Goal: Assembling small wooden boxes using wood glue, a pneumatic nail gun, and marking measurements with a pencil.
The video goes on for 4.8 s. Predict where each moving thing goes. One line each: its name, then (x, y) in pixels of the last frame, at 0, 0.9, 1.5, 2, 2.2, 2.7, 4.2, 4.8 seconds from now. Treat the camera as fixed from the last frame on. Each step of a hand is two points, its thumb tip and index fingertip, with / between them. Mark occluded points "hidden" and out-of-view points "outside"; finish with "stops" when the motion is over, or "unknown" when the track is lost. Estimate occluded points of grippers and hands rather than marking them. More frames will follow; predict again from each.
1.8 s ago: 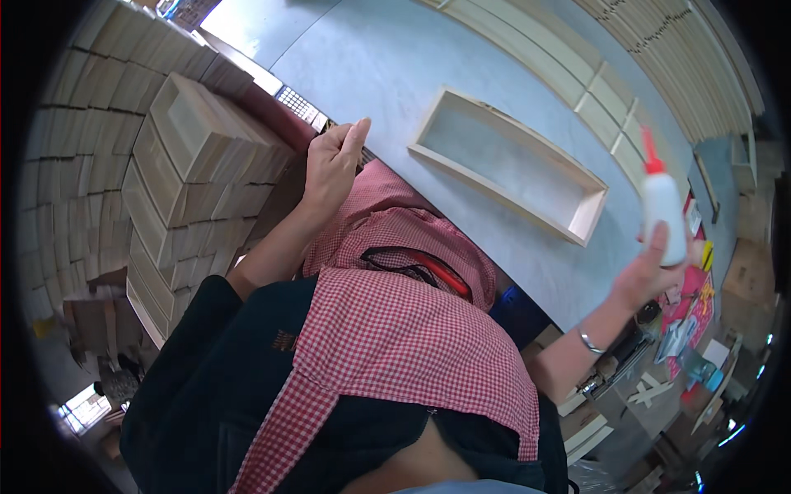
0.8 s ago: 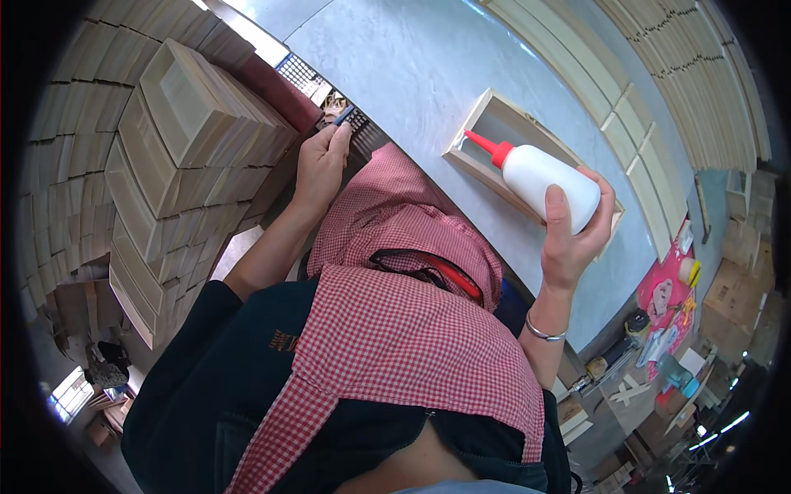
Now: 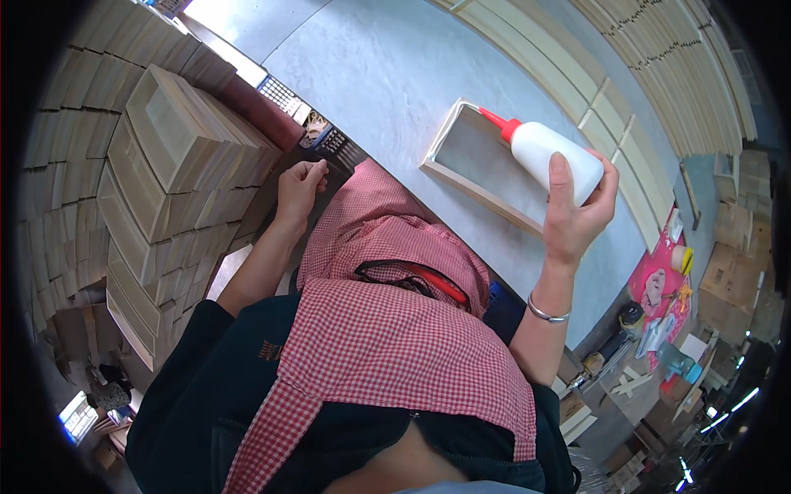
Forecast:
white glue bottle with red nozzle: (551, 158) (604, 221) (623, 251) (625, 263) (620, 275) (606, 310) (565, 268) (598, 309)
left hand: (321, 164)/(328, 174) (308, 173)/(314, 189) (300, 179)/(304, 195) (300, 180)/(303, 197) (301, 181)/(303, 197) (303, 180)/(303, 198) (315, 212)/(309, 215) (306, 207)/(303, 209)
right hand: (553, 158)/(584, 152) (616, 223)/(632, 223) (637, 256)/(647, 259) (638, 269)/(646, 273) (633, 280)/(644, 284) (621, 317)/(630, 315) (578, 277)/(597, 268) (612, 317)/(621, 316)

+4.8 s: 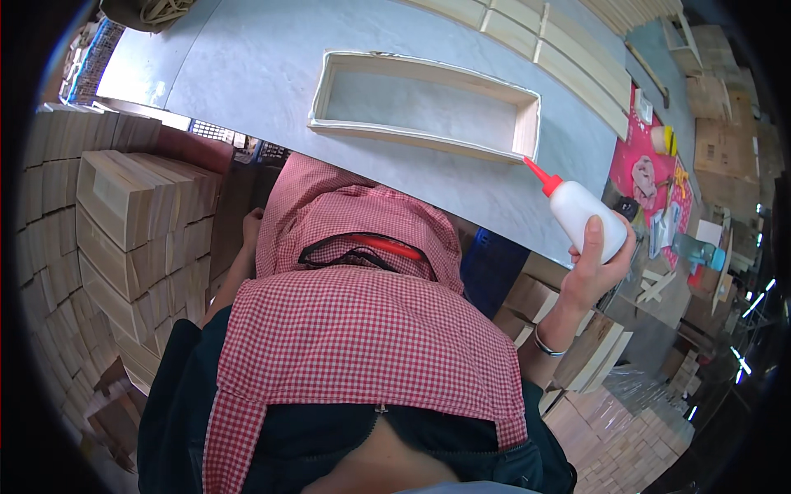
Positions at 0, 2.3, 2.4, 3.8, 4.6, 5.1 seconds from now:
white glue bottle with red nozzle: (583, 216) (639, 138) stops
thin wooden panel: hidden hidden hidden (407, 92) (399, 96) (432, 105)
left hand: (271, 217)/(269, 220) (273, 197)/(272, 195) (271, 200)/(270, 197) (325, 128)/(317, 116) (315, 132)/(308, 124) (307, 133)/(300, 123)
right hand: (597, 218)/(610, 215) (588, 330)/(577, 348) (595, 333)/(588, 351) (482, 138)/(458, 57) (465, 136)/(447, 67) (545, 175)/(546, 170)

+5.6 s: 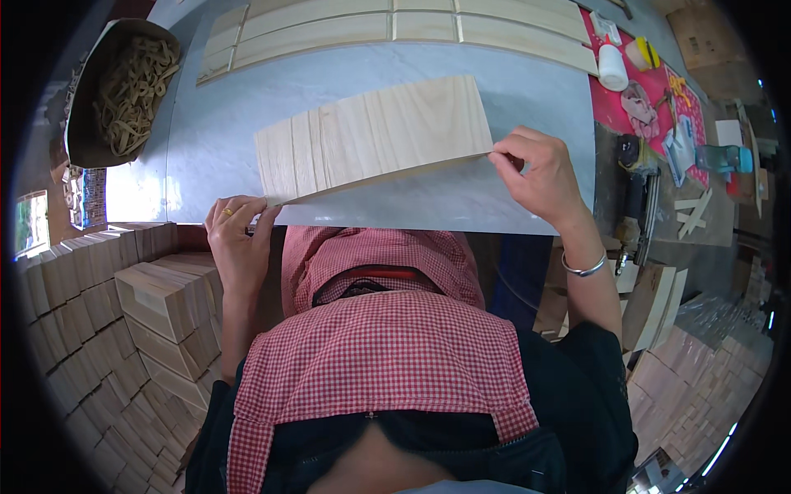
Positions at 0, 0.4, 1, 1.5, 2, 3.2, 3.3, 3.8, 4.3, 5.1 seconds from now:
rectangular wooden box frame: (381, 175) (381, 175) (381, 175) (381, 175) (382, 156) (410, 166) (410, 166) (395, 175) (391, 154) (367, 161)
thin wooden panel: (374, 136) (378, 135) (370, 130) (370, 130) (373, 133) (403, 124) (403, 124) (387, 135) (397, 118) (373, 130)
yellow pneumatic nail gun: (632, 170) (632, 170) (640, 163) (602, 175) (567, 170) (530, 167) (530, 166) (521, 162) (455, 177) (417, 177)
left hand: (274, 210)/(268, 204) (275, 213)/(263, 201) (438, 150)/(417, 101) (443, 144)/(426, 98) (447, 143)/(431, 100) (351, 160)/(342, 114) (352, 160)/(343, 114) (347, 177)/(332, 131) (359, 175)/(344, 121) (350, 190)/(324, 130)
right hand: (503, 159)/(504, 156) (504, 164)/(504, 154) (634, 179)/(647, 182) (600, 196)/(610, 183) (562, 192)/(576, 181) (532, 195)/(547, 170) (532, 196)/(547, 172) (519, 192)/(539, 172) (470, 225)/(491, 168) (439, 225)/(457, 171)

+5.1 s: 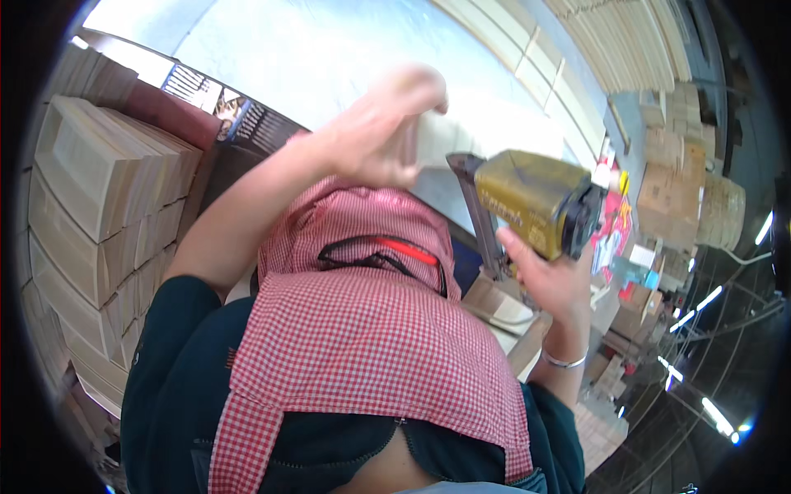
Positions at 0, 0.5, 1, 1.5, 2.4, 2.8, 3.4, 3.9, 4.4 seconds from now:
rectangular wooden box frame: (451, 153) (389, 103) (406, 112) (401, 105) (401, 124) (399, 124) (402, 130) (411, 117) (417, 116)
thin wooden panel: (470, 136) (416, 90) (436, 89) (433, 86) (431, 98) (429, 103) (434, 109) (402, 85) (405, 84)
yellow pneumatic nail gun: (529, 207) (556, 218) (520, 235) (515, 233) (537, 217) (540, 214) (541, 240) (557, 230) (557, 205)
left hand: (407, 160)/(438, 107) (394, 166)/(393, 129) (366, 13)/(354, 8) (364, 9)/(354, 7) (349, 6)/(346, 11) (349, 2)/(345, 8) (381, 81)/(388, 43) (452, 125)/(469, 86) (446, 128)/(471, 85)
right hand: (505, 236)/(526, 209) (532, 235)/(551, 218) (502, 258)/(526, 232) (500, 250)/(529, 224) (517, 241)/(536, 221) (517, 240)/(532, 227) (520, 256)/(535, 240) (537, 244)/(548, 238) (539, 215)/(544, 218)

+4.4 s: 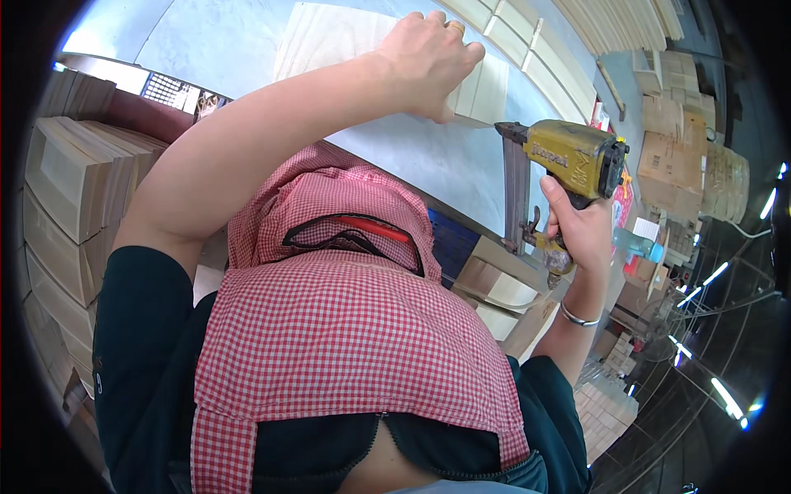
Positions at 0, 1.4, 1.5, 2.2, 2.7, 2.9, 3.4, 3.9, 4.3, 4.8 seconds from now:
rectangular wooden box frame: (402, 84) (416, 99) (416, 100) (393, 82) (387, 76) (389, 66) (393, 79) (409, 80) (396, 60) (390, 54)
thin wooden panel: (386, 52) (410, 60) (409, 61) (388, 45) (389, 39) (390, 32) (377, 22) (395, 40) (390, 29) (401, 19)
yellow pneumatic nail gun: (565, 167) (528, 128) (527, 120) (420, 88) (407, 83) (388, 73) (353, 24) (526, 38) (609, 199) (572, 224)
left hand: (435, 94)/(458, 47) (351, 81)/(349, 44) (350, 79)/(349, 42) (333, 100)/(355, 19) (336, 100)/(359, 17) (336, 101)/(352, 5) (337, 101)/outside (327, 96)/(316, 1) (289, 61)/(278, 25) (275, 51)/(280, 36)
right hand: (547, 178)/(552, 182) (514, 154)/(528, 155) (516, 149)/(531, 150) (441, 137)/(467, 104) (427, 140)/(456, 104) (426, 128)/(451, 86) (405, 79)/(425, 42) (531, 72)/(548, 57) (590, 210)/(598, 205) (559, 237)/(576, 236)

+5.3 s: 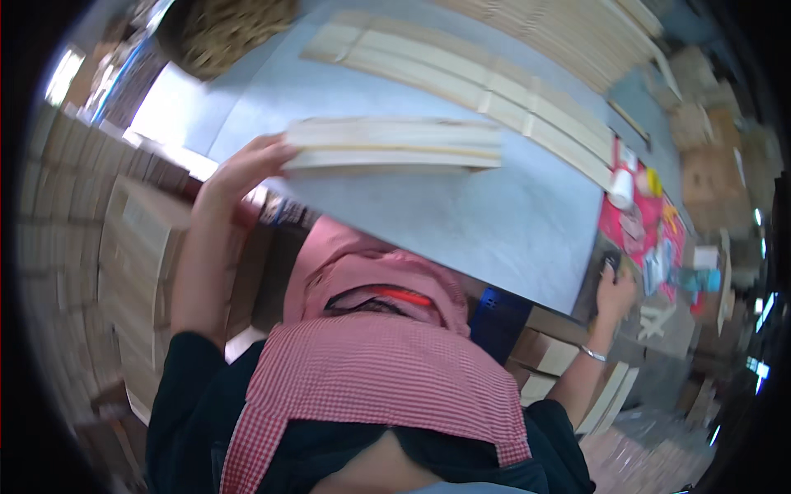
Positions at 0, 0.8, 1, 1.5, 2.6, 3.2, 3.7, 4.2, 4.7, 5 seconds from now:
rectangular wooden box frame: (393, 151) (340, 157) (336, 163) (378, 140) stops
small putty jar: (644, 183) (639, 178) (636, 183) (619, 195) (534, 232) stops
yellow jar lid: (654, 183) (647, 175) (641, 175) (627, 190) (564, 228) stops
left hand: (288, 149)/(299, 147) (239, 128)/(245, 135) (231, 140)/(241, 145) (356, 243)/(355, 230) (503, 254)/(507, 205) (507, 256)/(514, 205) (513, 252)/(526, 202) unknown
right hand: (609, 269)/(618, 271) (640, 174)/(656, 181) (635, 172)/(648, 178) (617, 195)/(632, 178) (593, 221)/(587, 231) (564, 252)/(566, 248) (567, 245)/(568, 244) (559, 242)/(558, 238) (564, 241)/(564, 242) (570, 243)/(569, 243)

